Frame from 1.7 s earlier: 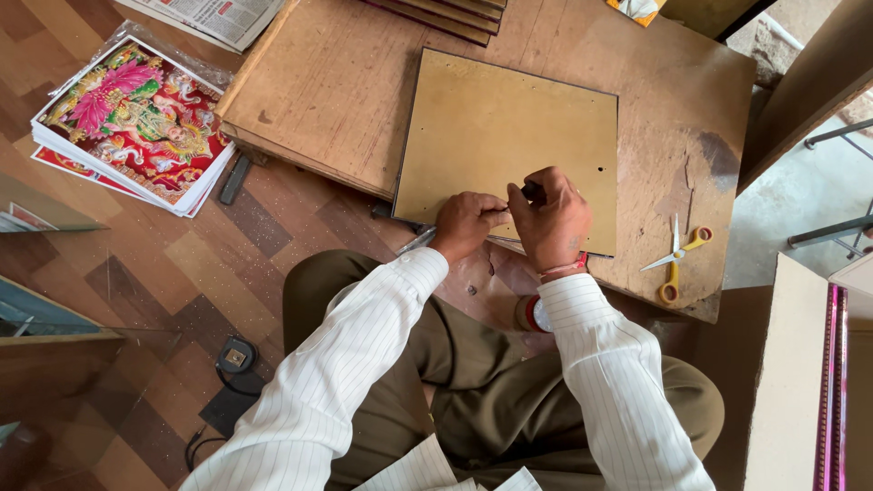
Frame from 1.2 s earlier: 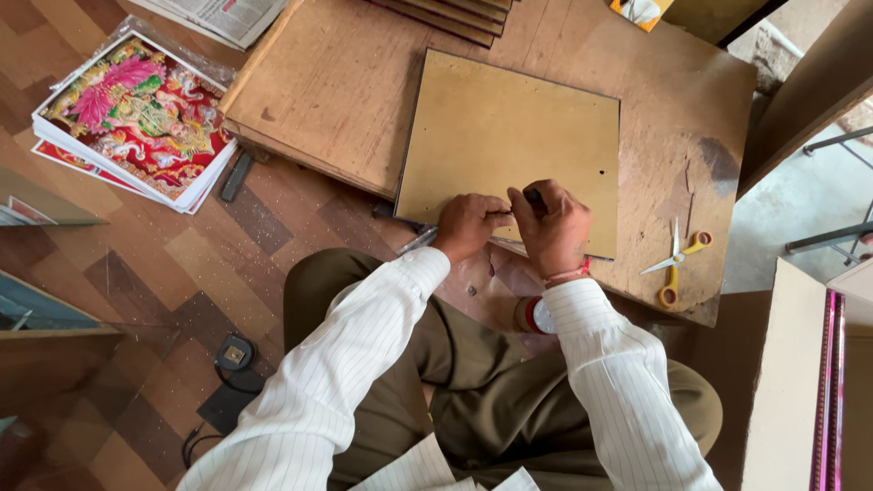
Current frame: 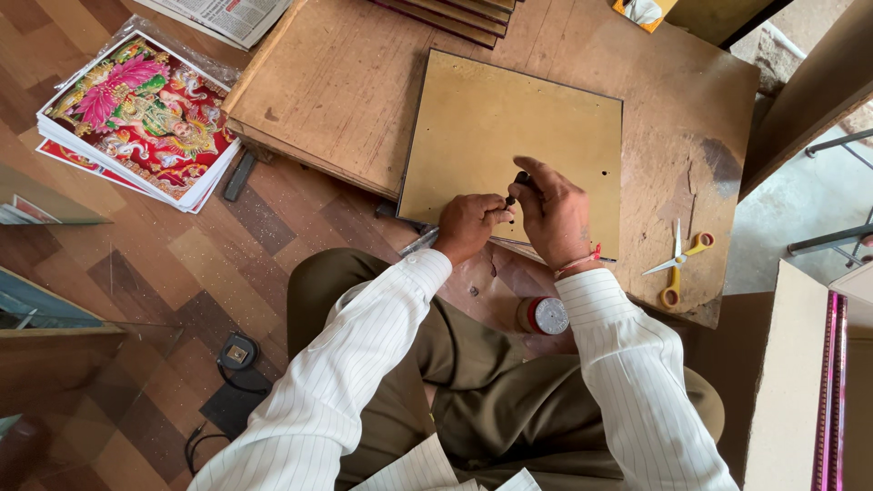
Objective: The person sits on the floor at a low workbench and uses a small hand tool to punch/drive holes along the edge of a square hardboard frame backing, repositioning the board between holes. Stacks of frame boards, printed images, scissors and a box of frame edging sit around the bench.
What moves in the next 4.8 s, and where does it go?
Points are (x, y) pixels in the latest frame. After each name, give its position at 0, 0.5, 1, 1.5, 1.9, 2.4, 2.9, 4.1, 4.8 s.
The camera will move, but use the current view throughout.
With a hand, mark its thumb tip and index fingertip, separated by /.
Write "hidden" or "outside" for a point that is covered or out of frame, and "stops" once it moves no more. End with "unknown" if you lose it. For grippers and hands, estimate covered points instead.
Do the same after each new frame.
small black-handled screwdriver: (518, 187) (524, 190) (528, 198) (520, 211) (512, 222) (496, 213) (490, 210) (470, 198) (468, 199)
left hand: (513, 213)/(508, 209) (512, 213)/(507, 211) (515, 217)/(511, 212) (487, 213)/(486, 208) (491, 219)/(489, 213) (482, 217)/(480, 218) (475, 215)/(474, 217) (472, 217)/(468, 210) (472, 218)/(466, 213)
right hand: (516, 187)/(517, 164) (510, 186)/(526, 186) (514, 189)/(525, 187) (491, 203)/(501, 185) (503, 218)/(507, 187) (489, 203)/(499, 191) (478, 199)/(490, 201) (475, 197)/(467, 176) (471, 196)/(467, 179)

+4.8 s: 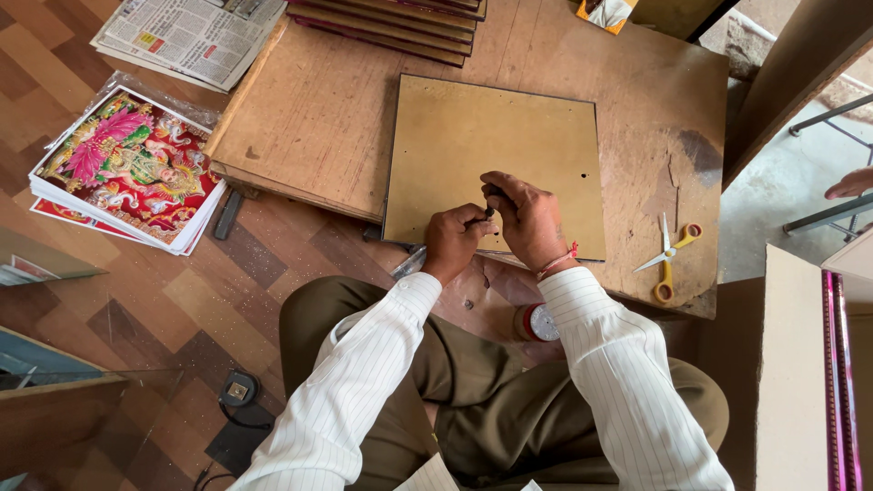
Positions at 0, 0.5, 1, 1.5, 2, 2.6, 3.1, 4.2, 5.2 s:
square tan hardboard frame backing: (495, 165) (495, 165) (495, 165) (495, 165) (495, 165) (495, 165) (496, 173) (467, 208) (467, 208)
small black-handled screwdriver: (491, 199) (505, 202) (504, 212) (508, 212) (497, 218) (512, 211) hidden (584, 272) (586, 310)
left hand: (494, 223)/(486, 218) (493, 226)/(489, 221) (489, 232)/(487, 228) (487, 232)/(486, 230) (489, 232)/(487, 227) (492, 226)/(489, 224) (478, 254)/(496, 246) (506, 293)/(500, 289) (548, 260)/(564, 274)
right hand: (494, 196)/(487, 177) (495, 199)/(505, 191) (491, 206)/(509, 212) (495, 202)/(512, 216) (498, 212)/(498, 193) (502, 202)/(514, 182) (612, 239)/(605, 250) (571, 257)/(575, 263) (568, 280)/(570, 286)

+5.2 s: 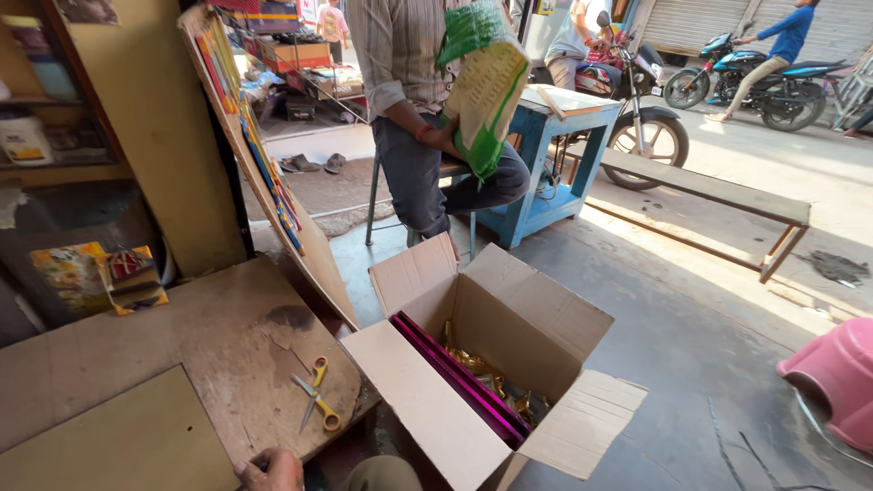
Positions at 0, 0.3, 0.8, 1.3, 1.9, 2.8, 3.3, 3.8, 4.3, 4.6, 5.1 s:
small black-handled screwdriver: (262, 462) (257, 469) (234, 487) (240, 486) (243, 490) (245, 488) (244, 485) (242, 490) (276, 459) (236, 459) (197, 478)
left hand: (229, 458)/(245, 454) (235, 468)/(243, 457) outside outside outside outside outside outside outside outside outside
right hand: (211, 463)/(228, 463) (219, 461)/(233, 461) (205, 490)/(217, 490) outside outside outside outside/(236, 479) outside/(236, 489) (257, 465)/(271, 443) (227, 448)/(223, 433) (197, 476)/(181, 446)

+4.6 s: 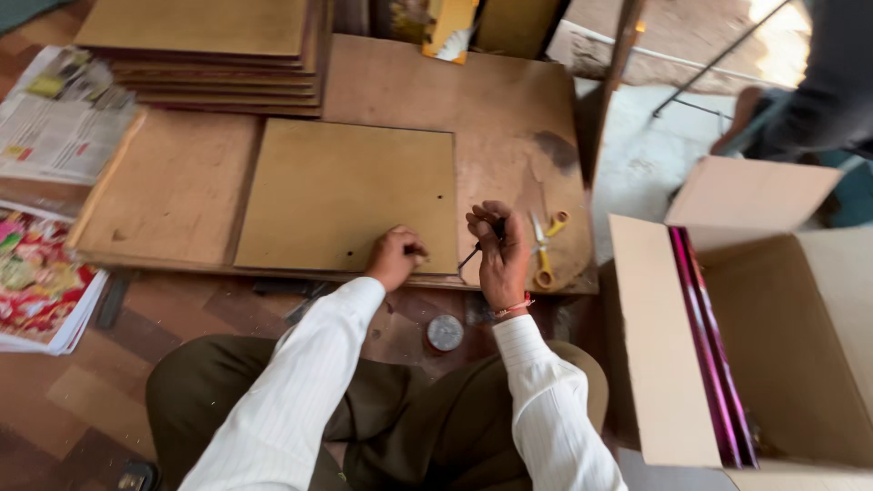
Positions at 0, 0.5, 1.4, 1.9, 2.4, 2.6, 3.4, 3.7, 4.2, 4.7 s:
small black-handled screwdriver: (483, 241) (450, 232) (439, 219) (438, 219) (435, 219) (437, 219) (432, 216) (430, 217) (442, 222) (440, 220)
left hand: (423, 259)/(425, 252) (429, 254)/(430, 248) (435, 247)/(435, 240) (434, 246)/(433, 239) (433, 246)/(432, 240) (434, 247)/(434, 240) (437, 247)/(435, 240) (439, 245)/(439, 239) stops
right hand: (482, 227)/(485, 212) (449, 230)/(452, 197) (434, 225)/(436, 195) (433, 225)/(436, 200) (431, 224)/(435, 192) (431, 223)/(435, 201) (426, 224)/(433, 200) (437, 223)/(430, 196) (434, 225)/(448, 206) (432, 224)/(438, 206)

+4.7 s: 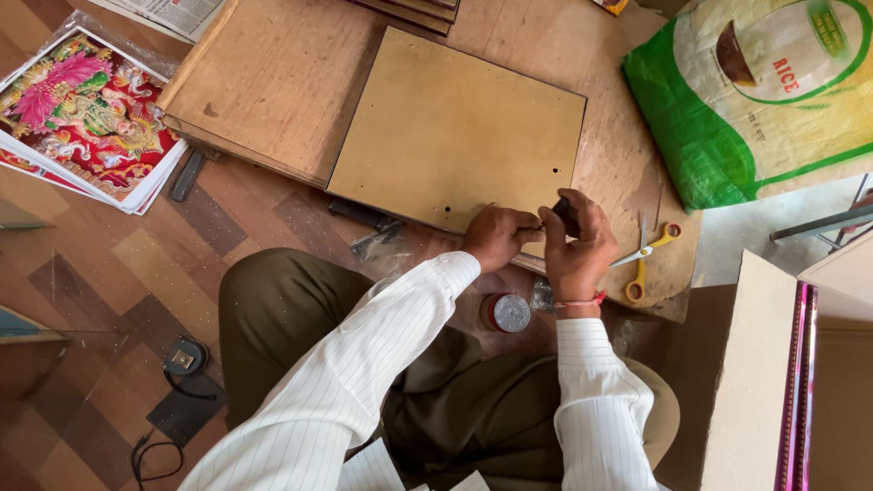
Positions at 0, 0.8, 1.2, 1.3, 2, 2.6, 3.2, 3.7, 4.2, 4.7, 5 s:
small black-handled screwdriver: (559, 211) (561, 219) (566, 225) (567, 225) (564, 224) (559, 216) (547, 221) (543, 223) (544, 222) (561, 224) (558, 223)
right hand: (547, 212)/(564, 195) (547, 217)/(565, 207) (551, 212)/(564, 210) (553, 214)/(567, 211) (546, 214)/(564, 226) (551, 210)/(556, 205) (549, 219)/(547, 197) (545, 220)/(551, 202) (538, 220)/(547, 200) (547, 217)/(558, 217) (542, 221)/(556, 202)

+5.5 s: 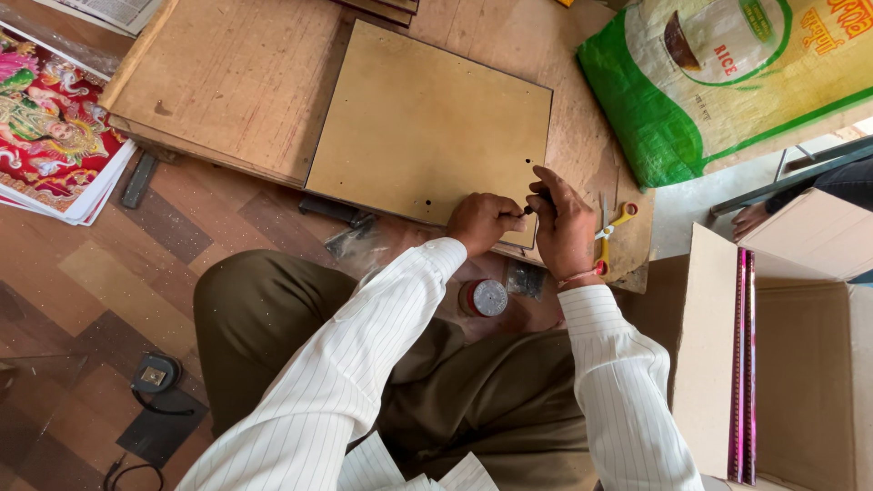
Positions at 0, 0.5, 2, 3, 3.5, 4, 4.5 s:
square tan hardboard frame backing: (434, 134) (434, 134) (434, 134) (434, 134) (434, 134) (434, 134) (452, 158)
small black-handled screwdriver: (539, 199) (538, 202) (529, 215) hidden hidden (552, 223) (566, 266)
left hand: (525, 225)/(521, 216) (527, 226)/(521, 216) (499, 223)/(501, 219) (490, 226)/(494, 216) (489, 227)/(486, 224) (493, 247)/(500, 226) (535, 235)/(536, 226)
right hand: (540, 198)/(539, 169) (541, 203)/(541, 175) (518, 219)/(531, 194) (506, 232)/(525, 189) (515, 218)/(529, 196) (567, 216)/(581, 205) (605, 244)/(593, 243)

